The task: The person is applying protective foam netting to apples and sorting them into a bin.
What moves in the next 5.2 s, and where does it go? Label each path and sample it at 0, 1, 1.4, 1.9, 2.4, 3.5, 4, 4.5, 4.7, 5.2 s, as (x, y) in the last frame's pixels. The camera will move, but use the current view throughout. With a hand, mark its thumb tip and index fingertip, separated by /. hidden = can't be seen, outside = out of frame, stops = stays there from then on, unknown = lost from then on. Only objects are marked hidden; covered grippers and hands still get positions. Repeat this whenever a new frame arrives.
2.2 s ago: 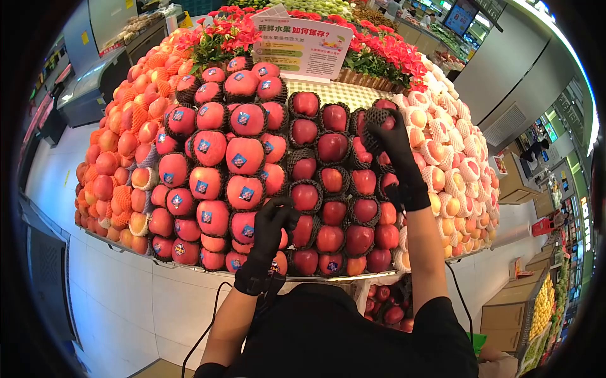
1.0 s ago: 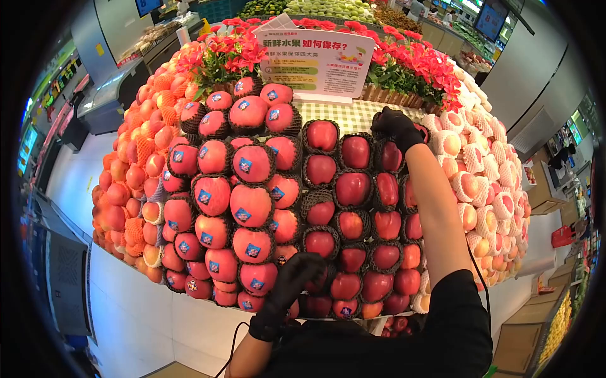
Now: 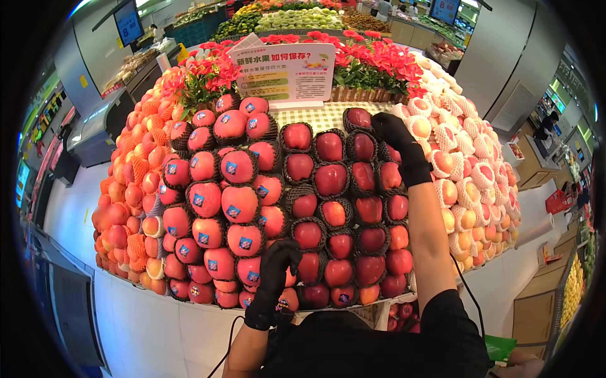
large red apple: hidden hidden hidden hidden hidden (422, 328) (418, 327) (427, 330) (439, 327) (458, 309)
black foam net sleeve: hidden hidden hidden hidden hidden hidden hidden hidden (446, 320) (462, 293)
left hand: (286, 253)/(295, 248) (274, 276)/(280, 273) (254, 273)/(263, 283) (259, 269)/(261, 283) (289, 266)/(293, 280) (371, 295)/(372, 301) (380, 300)/(379, 310) (375, 301)/(374, 302) (389, 304)/(389, 305) (412, 297)/(414, 290)
right hand: (374, 124)/(373, 121) (370, 267)/(370, 273) (370, 286)/(368, 289) (383, 312)/(382, 311) (375, 336)/(376, 334) (417, 328)/(433, 330) (414, 324)/(425, 326) (421, 328)/(438, 324) (435, 326)/(449, 323) (460, 314)/(468, 297)

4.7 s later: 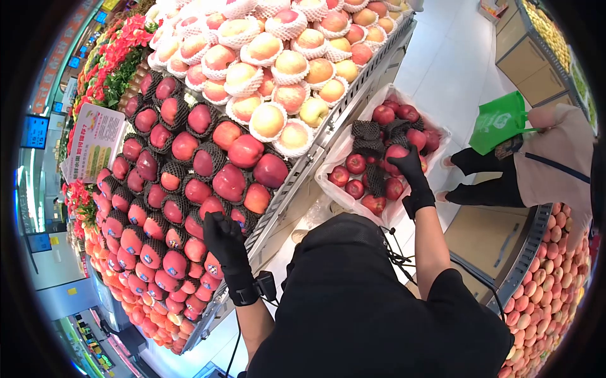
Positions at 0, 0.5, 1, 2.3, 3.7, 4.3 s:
large red apple: (397, 156) (344, 137) (250, 196) (153, 231) (139, 244) (136, 243)
black foam net sleeve: (397, 143) (323, 117) (222, 189) (145, 238) (136, 253) (136, 254)
left hand: (221, 217)/(222, 218) (230, 193)/(232, 181) (233, 208)/(213, 188) (157, 249)/(149, 238) (141, 259)/(137, 241) (141, 253)/(137, 240)
right hand: (388, 160)/(407, 142) (346, 143)/(347, 110) (251, 208)/(237, 166) (160, 251)/(148, 205) (140, 246)/(138, 227) (138, 244)/(134, 221)

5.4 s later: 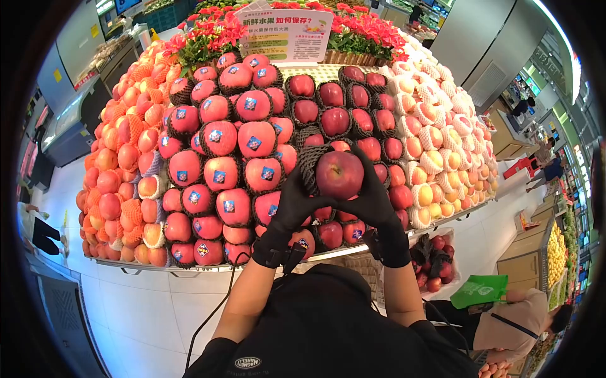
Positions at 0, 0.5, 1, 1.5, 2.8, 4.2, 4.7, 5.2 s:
large red apple: (340, 175) (351, 167) (369, 166) (345, 188) (337, 186) (331, 185) (314, 177) (313, 181)
black foam net sleeve: (311, 167) (300, 173) (295, 168) (305, 171) (317, 177) (320, 172) (313, 156) (314, 158)
left hand: (338, 201)/(322, 158) (301, 168)/(309, 162) (301, 170)/(301, 156) (313, 172)/(316, 166) (303, 174)/(305, 169) (318, 191)/(312, 171) (295, 177)/(310, 168) (304, 189)/(302, 168)
right hand: (332, 203)/(352, 151) (365, 168)/(352, 156) (381, 169)/(371, 155) (349, 206)/(343, 178) (327, 204)/(349, 155) (314, 208)/(349, 155) (350, 176)/(350, 166) (348, 180)/(350, 182)

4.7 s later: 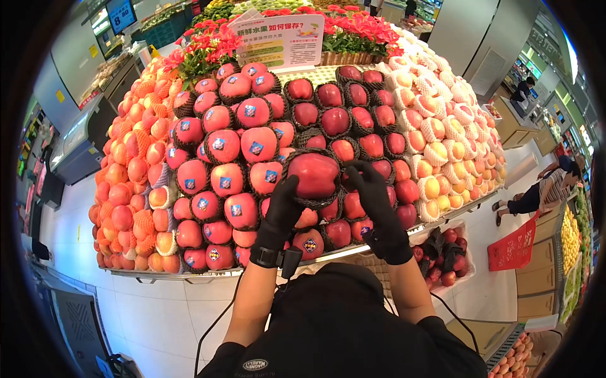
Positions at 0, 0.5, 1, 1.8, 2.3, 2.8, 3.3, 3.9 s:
large red apple: (313, 176) (313, 180) (316, 177) (330, 184) (340, 183) (348, 182) (351, 186) (356, 194)
black foam net sleeve: (312, 155) (312, 158) (314, 156) (328, 160) (334, 173) (346, 167) (352, 171) (355, 180)
left hand: (295, 177)/(310, 168) (305, 188)/(302, 168) (312, 185)/(300, 162) (320, 191)/(309, 169) (340, 201)/(321, 157) (334, 184)/(329, 167) (331, 184)/(329, 182) (332, 183)/(326, 173)
right hand: (349, 172)/(348, 163) (348, 177)/(350, 178) (346, 179)/(350, 174) (364, 161)/(351, 151) (361, 174)/(337, 164) (348, 190)/(346, 160) (362, 186)/(355, 168) (368, 192)/(360, 177)

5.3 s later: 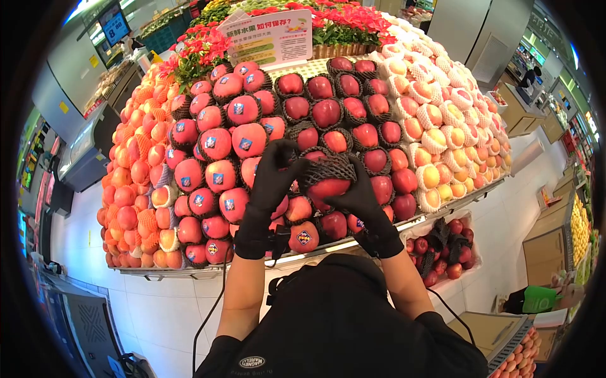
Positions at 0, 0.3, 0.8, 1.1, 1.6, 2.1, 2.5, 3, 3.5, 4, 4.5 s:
large red apple: (329, 181) (319, 178) (309, 184) (309, 188) (315, 192) (309, 176) (344, 143) (369, 118) (360, 138) (355, 137) (361, 133)
black foam net sleeve: (327, 170) (319, 165) (308, 177) (308, 180) (315, 174) (327, 177) (348, 159) (376, 134) (370, 164) (363, 159) (352, 127)
left hand: (310, 168)/(296, 147) (326, 203)/(313, 151) (321, 203)/(306, 159) (321, 209)/(310, 165) (317, 214)/(307, 165) (278, 158)/(311, 157) (315, 150)/(335, 151) (366, 146)/(353, 123) (345, 143)/(336, 127) stops
right hand: (324, 196)/(338, 155) (330, 188)/(339, 150) (337, 185)/(341, 173) (337, 191)/(338, 178) (334, 160)/(337, 151) (326, 199)/(318, 144) (362, 148)/(354, 131) (370, 145)/(391, 111) (381, 165)/(382, 119) (363, 162)/(378, 116) (354, 151)/(361, 111)

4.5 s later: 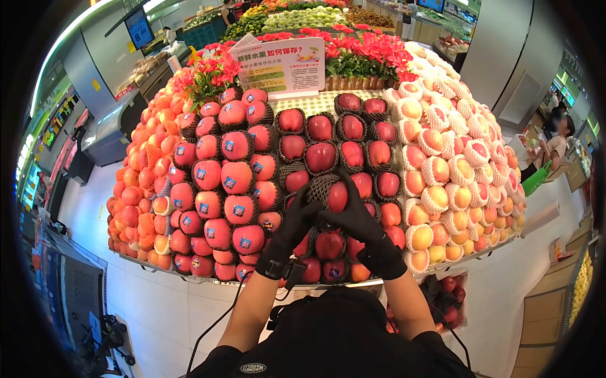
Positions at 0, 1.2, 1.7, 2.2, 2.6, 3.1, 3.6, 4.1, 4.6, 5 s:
large red apple: (334, 196) (318, 80) (312, 98) (315, 105) stops
black foam net sleeve: (322, 190) (309, 87) (307, 103) (309, 109) stops
left hand: (318, 206)/(317, 184) (270, 203)/(280, 193) (271, 203)/(281, 196) (273, 201)/(285, 195) (265, 202)/(281, 205) (251, 208)/(250, 224) (271, 226)/(274, 240) (263, 226)/(266, 246) (300, 237)/(298, 250) (358, 251)/(350, 262)
right hand: (321, 215)/(340, 170) (304, 89)/(323, 69) (304, 99)/(317, 87) (306, 101)/(319, 101) (332, 86)/(339, 89) (373, 131)/(377, 142) (384, 238)/(394, 252) (382, 273)/(382, 278) (418, 298)/(414, 302) (435, 327)/(429, 330)

